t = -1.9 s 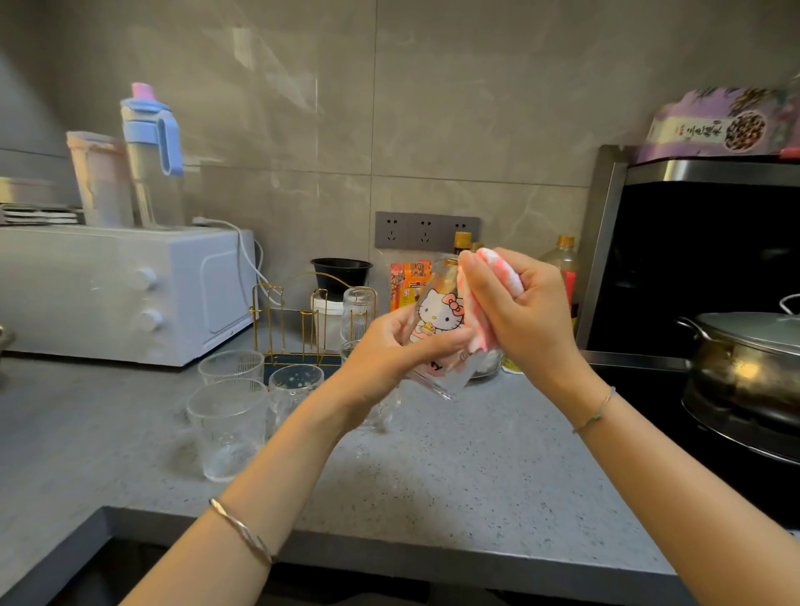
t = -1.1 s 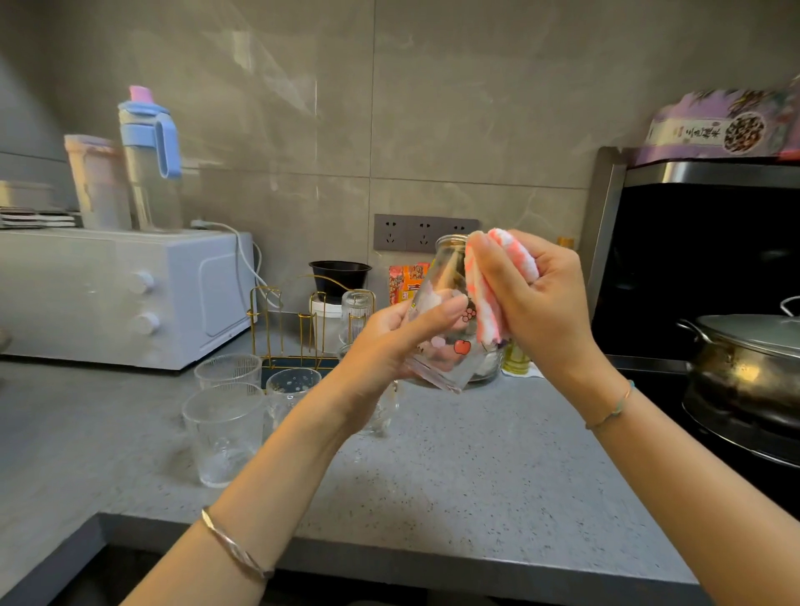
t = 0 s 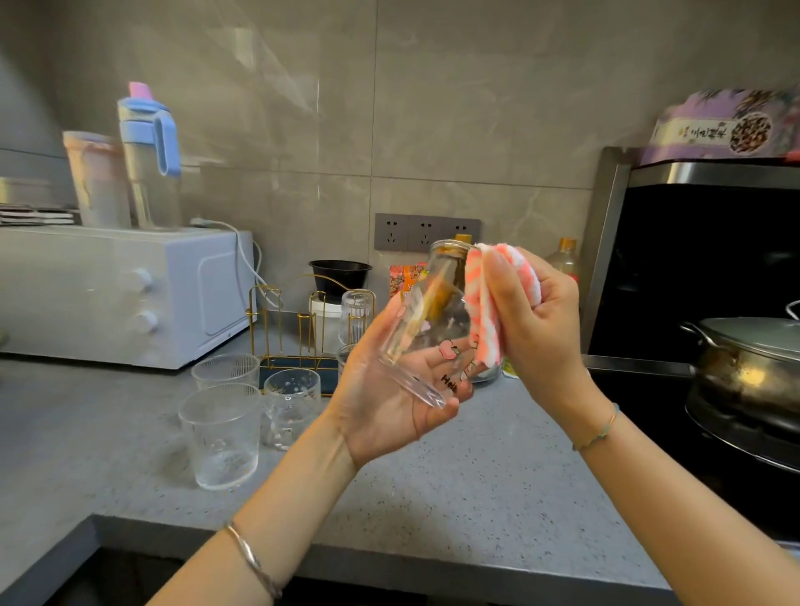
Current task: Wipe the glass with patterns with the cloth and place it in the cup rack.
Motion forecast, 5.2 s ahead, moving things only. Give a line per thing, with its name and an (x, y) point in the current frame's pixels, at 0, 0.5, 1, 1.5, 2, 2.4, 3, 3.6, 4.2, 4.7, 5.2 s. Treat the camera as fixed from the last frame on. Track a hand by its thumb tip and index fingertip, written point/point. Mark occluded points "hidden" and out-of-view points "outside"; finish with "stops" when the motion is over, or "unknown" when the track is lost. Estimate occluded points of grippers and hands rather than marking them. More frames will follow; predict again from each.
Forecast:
Hello Kitty patterned glass: (436, 322) (448, 338) (447, 333) (434, 331) (431, 383) (429, 409) (418, 371) (343, 273) (336, 225) (324, 248) (323, 269)
pink and white striped cloth: (491, 295) (484, 302) (496, 293) (488, 302) (503, 358) (489, 473) (498, 490) stops
left hand: (419, 295)/(492, 333) (481, 332)/(471, 324) (427, 298)/(488, 332) (426, 303)/(488, 335) (416, 350)/(453, 383) (421, 380)/(443, 406) (405, 341)/(440, 359) (307, 246)/(368, 298) (296, 253)/(292, 251) (292, 264)/(293, 279) (289, 267)/(288, 297)
right hand: (488, 253)/(480, 299) (468, 262)/(480, 312) (483, 249)/(480, 304) (487, 258)/(477, 306) (516, 325)/(488, 332) (477, 449)/(481, 484) (425, 433)/(449, 354) (327, 299)/(347, 229) (331, 208)/(354, 184) (314, 227)/(337, 217) (310, 246)/(328, 240)

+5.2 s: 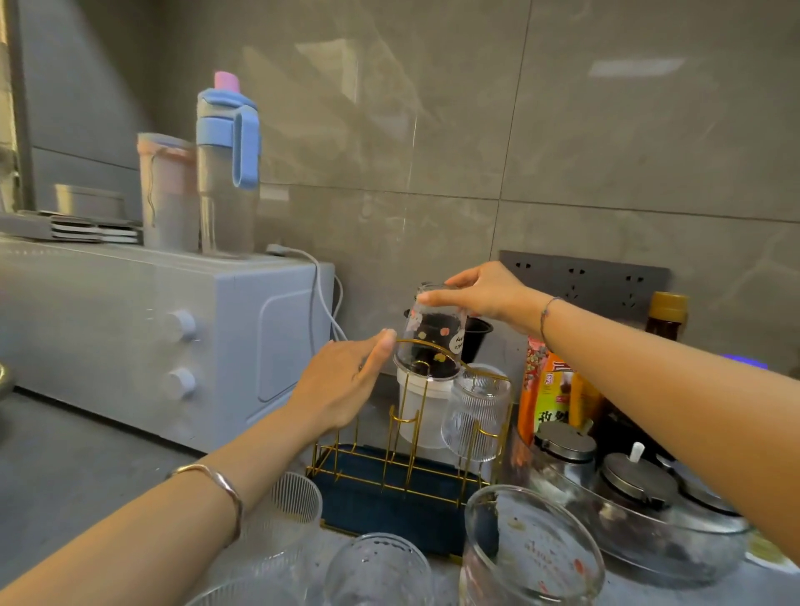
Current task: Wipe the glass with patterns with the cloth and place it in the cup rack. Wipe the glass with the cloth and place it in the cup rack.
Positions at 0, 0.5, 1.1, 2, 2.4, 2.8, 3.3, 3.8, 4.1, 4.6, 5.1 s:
Hello Kitty patterned glass: (435, 332) (418, 367) (412, 405) stops
ribbed clear glass: (240, 595) (240, 595) (240, 595) (240, 595) (240, 595) (240, 595) outside outside outside outside outside
left hand: (389, 331)/(380, 378) (387, 322)/(379, 368) (391, 329)/(386, 365) (404, 356)/(388, 325) (440, 445)/(421, 395) outside/(333, 511) outside outside outside outside outside
right hand: (419, 295)/(442, 285) (412, 329)/(423, 326) (414, 377)/(407, 359) (447, 324)/(440, 323) (508, 372)/(491, 365) (503, 538)/(480, 514) outside outside outside outside outside

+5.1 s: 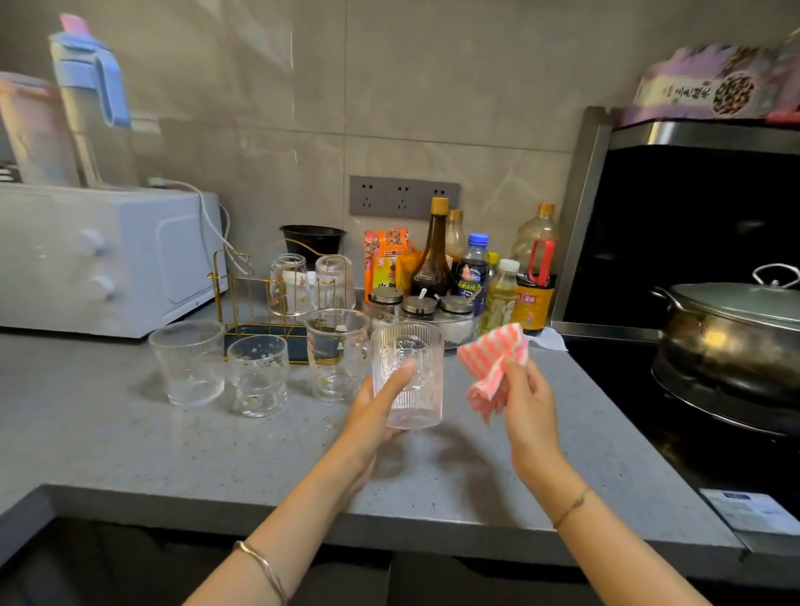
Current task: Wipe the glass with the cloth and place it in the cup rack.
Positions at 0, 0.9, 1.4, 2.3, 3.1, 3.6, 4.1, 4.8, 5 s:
pink and white striped cloth: (492, 365) (441, 287) (429, 293) (409, 319) (403, 299) (418, 277) (417, 278) (387, 326) (393, 299)
ribbed clear glass: (409, 375) (423, 348) (416, 335) (407, 319) (398, 313) (411, 326) (403, 320) (401, 312) (397, 314)
left hand: (423, 367)/(400, 360) (419, 326)/(429, 327) (408, 313)/(439, 314) (386, 308)/(427, 319) (372, 296)/(417, 304) (391, 304)/(422, 308) (383, 299)/(425, 306) (368, 290)/(414, 303) (379, 297)/(416, 301)
right hand: (506, 358)/(483, 360) (437, 299)/(435, 257) (417, 308)/(410, 267) (403, 334)/(398, 297) (406, 328)/(405, 279) (413, 301)/(411, 253) (415, 303)/(411, 260) (386, 355)/(380, 306) (396, 326)/(390, 276)

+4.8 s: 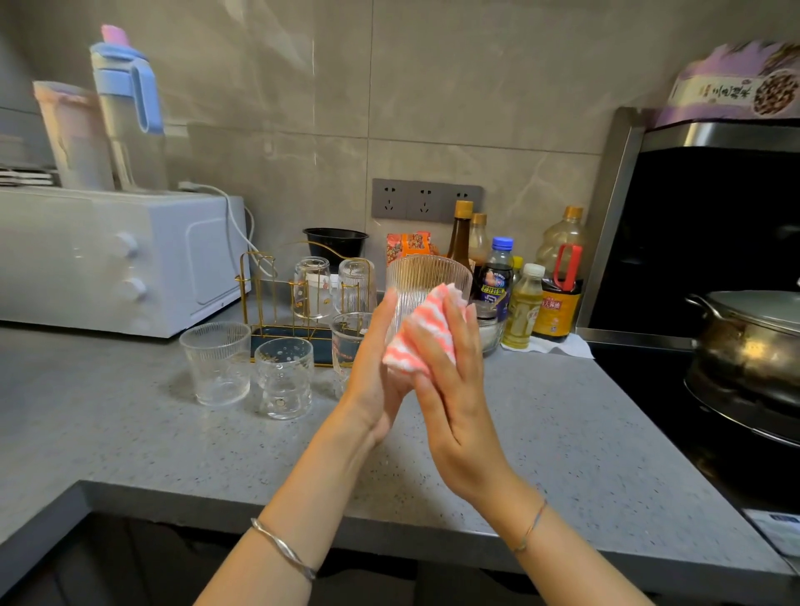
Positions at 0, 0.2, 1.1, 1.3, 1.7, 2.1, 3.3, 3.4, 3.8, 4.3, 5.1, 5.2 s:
pink and white striped cloth: (422, 334) (429, 306) (429, 334) (421, 330) (463, 285) (434, 333) (425, 337) (432, 322) (461, 297) (434, 333) (444, 330) (442, 333)
ribbed clear glass: (428, 317) (423, 319) (427, 320) (425, 324) (429, 334) (421, 320) (436, 324) (430, 330) (429, 330) (435, 325) stops
left hand: (399, 296)/(444, 309) (411, 303)/(447, 308) (404, 307)/(431, 312) (406, 310)/(434, 314) (403, 312)/(446, 316) (399, 303)/(451, 315) (410, 307)/(453, 315) (414, 315)/(452, 319) (405, 305)/(447, 313) (410, 303)/(445, 307) (395, 295)/(446, 307) (402, 302)/(449, 311)
right hand: (419, 363)/(413, 312) (429, 333)/(423, 282) (427, 361)/(429, 306) (418, 357)/(414, 305) (461, 312)/(468, 260) (434, 364)/(435, 306) (418, 371)/(413, 312) (430, 353)/(425, 296) (458, 327)/(467, 271) (431, 366)/(436, 305) (436, 363)/(448, 301) (434, 366)/(445, 306)

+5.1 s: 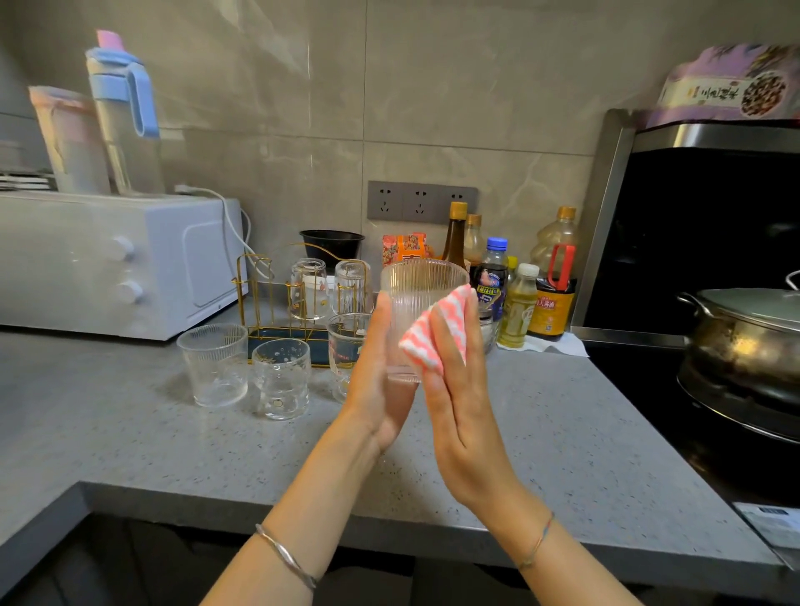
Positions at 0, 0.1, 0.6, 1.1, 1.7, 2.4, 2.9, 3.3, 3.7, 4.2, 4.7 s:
pink and white striped cloth: (438, 329) (436, 332) (460, 287) (424, 336) (467, 315) (461, 369) (455, 381) (466, 371) (469, 372) (470, 355) (466, 374)
ribbed clear glass: (422, 320) (426, 323) (430, 339) (427, 321) (434, 359) (445, 377) (448, 376) (454, 373) (457, 369) (457, 358) (456, 366)
left hand: (390, 295)/(441, 307) (397, 302)/(444, 310) (410, 314)/(448, 320) (397, 304)/(454, 320) (434, 350)/(442, 338) (423, 324)/(456, 362) (434, 323)/(420, 340) (439, 346)/(434, 328) (428, 320)/(429, 327) (434, 332)/(428, 302) (413, 314)/(426, 344)
right hand: (431, 361)/(442, 300) (429, 364)/(439, 305) (461, 304)/(467, 255) (423, 366)/(428, 310) (479, 287)/(461, 285) (452, 386)/(433, 368) (425, 416)/(420, 374) (438, 401)/(429, 353) (433, 400)/(434, 358) (447, 368)/(432, 336) (438, 362)/(424, 362)

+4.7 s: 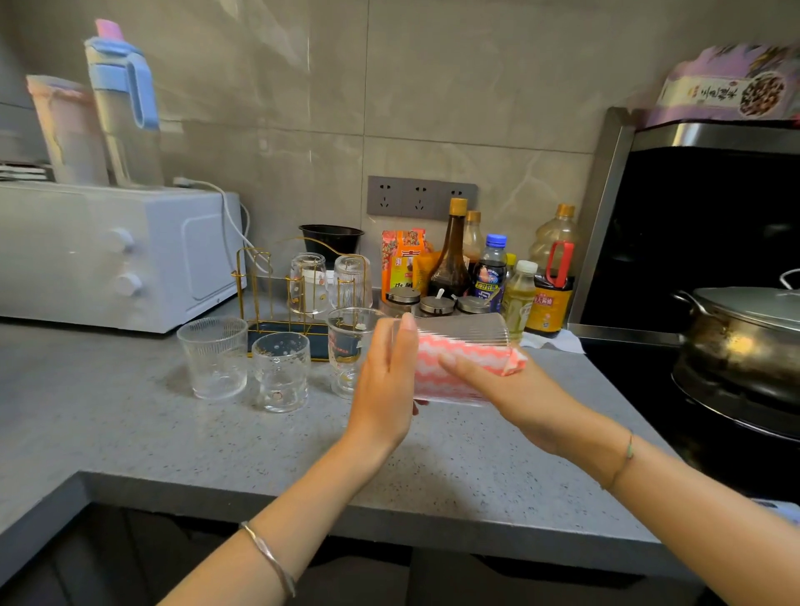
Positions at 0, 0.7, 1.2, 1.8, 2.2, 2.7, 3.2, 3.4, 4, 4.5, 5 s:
pink and white striped cloth: (465, 366) (461, 347) (472, 339) (475, 338) (486, 333) (472, 339) (480, 339) (468, 341) (471, 336) (467, 343) (487, 344)
ribbed clear glass: (455, 359) (455, 340) (462, 339) (460, 333) (471, 331) (462, 332) (467, 336) (459, 331) (461, 336) (457, 337) (471, 348)
left hand: (413, 307)/(426, 337) (400, 289)/(429, 321) (445, 327)/(438, 293) (425, 292)/(429, 308) (456, 327)/(444, 274) (410, 290)/(433, 323) (437, 324)/(441, 287) (405, 285)/(447, 334) (438, 335)/(431, 282) (406, 296)/(420, 321) (440, 290)/(457, 309)
right hand: (438, 354)/(424, 354) (432, 360)/(428, 339) (457, 325)/(436, 323) (447, 345)/(433, 329) (470, 313)/(451, 314) (436, 350)/(430, 326) (460, 334)/(443, 317) (433, 359)/(437, 337) (457, 321)/(440, 308) (437, 342)/(420, 336) (465, 321)/(451, 318)

